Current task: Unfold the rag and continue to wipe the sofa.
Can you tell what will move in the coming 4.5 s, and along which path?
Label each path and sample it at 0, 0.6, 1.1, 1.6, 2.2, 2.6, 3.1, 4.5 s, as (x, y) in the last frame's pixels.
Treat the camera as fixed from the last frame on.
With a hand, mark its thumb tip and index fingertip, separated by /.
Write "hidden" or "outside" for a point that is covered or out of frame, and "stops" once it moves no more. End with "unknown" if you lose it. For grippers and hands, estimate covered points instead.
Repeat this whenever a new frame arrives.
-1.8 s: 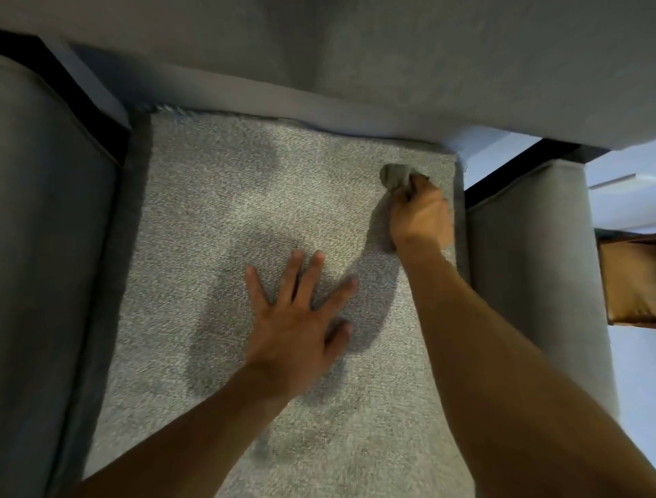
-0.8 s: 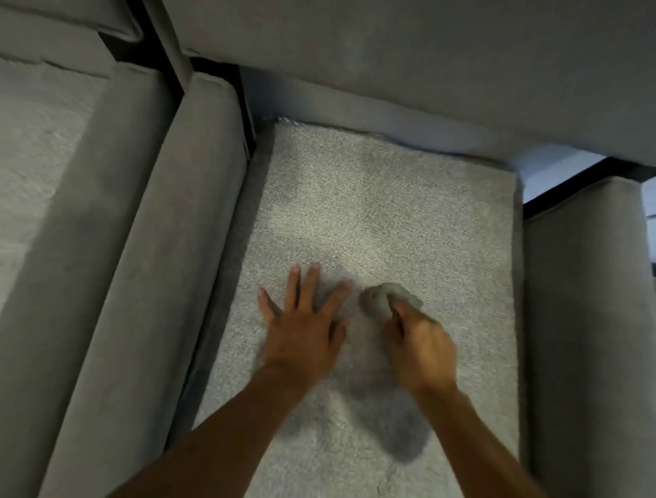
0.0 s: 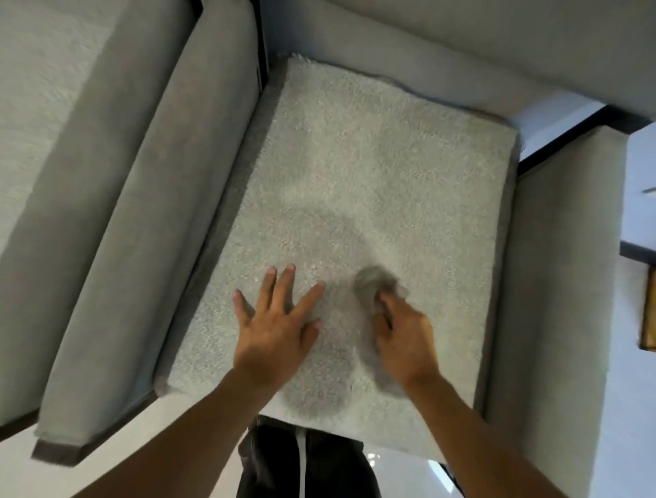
gray cloth rag: (376, 289) (314, 392) (298, 315) (298, 301) (318, 298) (293, 287) (260, 291) (267, 391)
left hand: (318, 319)/(319, 280) (275, 329)/(265, 290) (262, 347)/(252, 305) (262, 345)/(256, 306) (264, 342)/(262, 302) (265, 339)/(262, 300) (265, 341)/(263, 307) (223, 330)/(230, 300)
right hand: (378, 310)/(373, 295) (317, 413)/(317, 382) (293, 333)/(293, 332) (297, 316)/(301, 311) (325, 313)/(327, 297) (297, 302)/(299, 290) (266, 309)/(258, 291) (291, 406)/(267, 387)

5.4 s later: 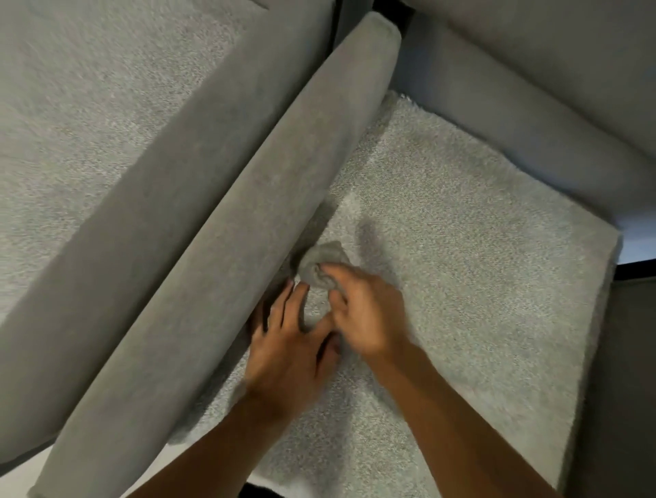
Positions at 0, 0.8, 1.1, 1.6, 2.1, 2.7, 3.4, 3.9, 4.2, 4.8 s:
gray cloth rag: (322, 264) (323, 233) (384, 194) (414, 179) (421, 215) (304, 303) (274, 352) (399, 377) (347, 425) (376, 412)
left hand: (331, 337)/(336, 310) (333, 341)/(338, 314) (335, 339)/(342, 303) (331, 338)/(342, 303) (330, 337)/(341, 302) (284, 397)/(242, 346) (277, 431)/(226, 373) (261, 435)/(240, 376) (279, 418)/(264, 368) (319, 395)/(305, 357)
right hand: (331, 286)/(319, 261) (317, 256)/(307, 252) (395, 206)/(387, 199) (428, 183)/(429, 177) (429, 224)/(429, 212) (299, 319)/(303, 293) (282, 368)/(277, 334) (405, 400)/(414, 372) (359, 448)/(355, 405) (378, 421)/(381, 381)

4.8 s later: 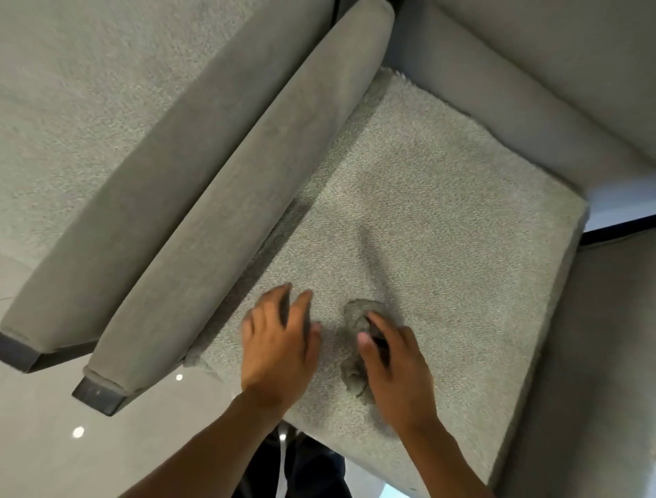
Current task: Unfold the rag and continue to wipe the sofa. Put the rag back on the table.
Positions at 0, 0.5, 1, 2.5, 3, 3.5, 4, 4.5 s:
gray cloth rag: (362, 334) (391, 294) (406, 268) (396, 257) (392, 292) outside hidden hidden
left hand: (315, 322)/(303, 294) (377, 266)/(370, 270) (393, 216)/(396, 221) (370, 266)/(373, 232) (394, 261)/(394, 255) outside unknown
right hand: (363, 337)/(367, 313) (411, 275)/(439, 248) (416, 277)/(401, 268) (389, 268)/(387, 261) (391, 294)/(397, 283) outside unknown

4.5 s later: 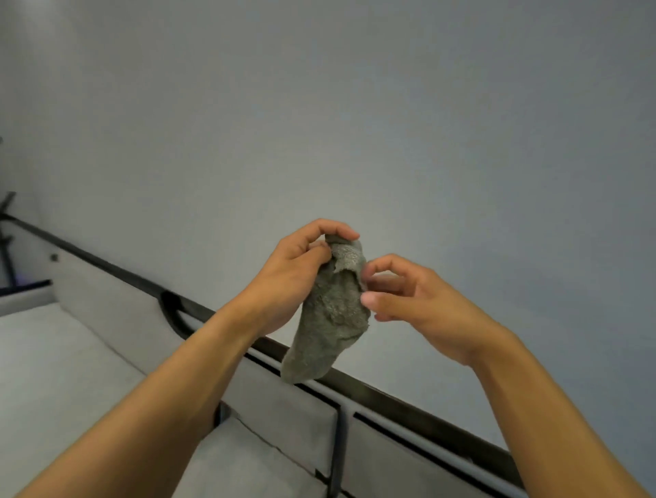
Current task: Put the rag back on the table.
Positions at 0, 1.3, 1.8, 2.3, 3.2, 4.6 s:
gray cloth rag: (330, 308) outside outside outside outside outside
left hand: (327, 252)/(358, 244) outside outside outside outside outside
right hand: (362, 299)/(361, 281) outside outside outside outside outside

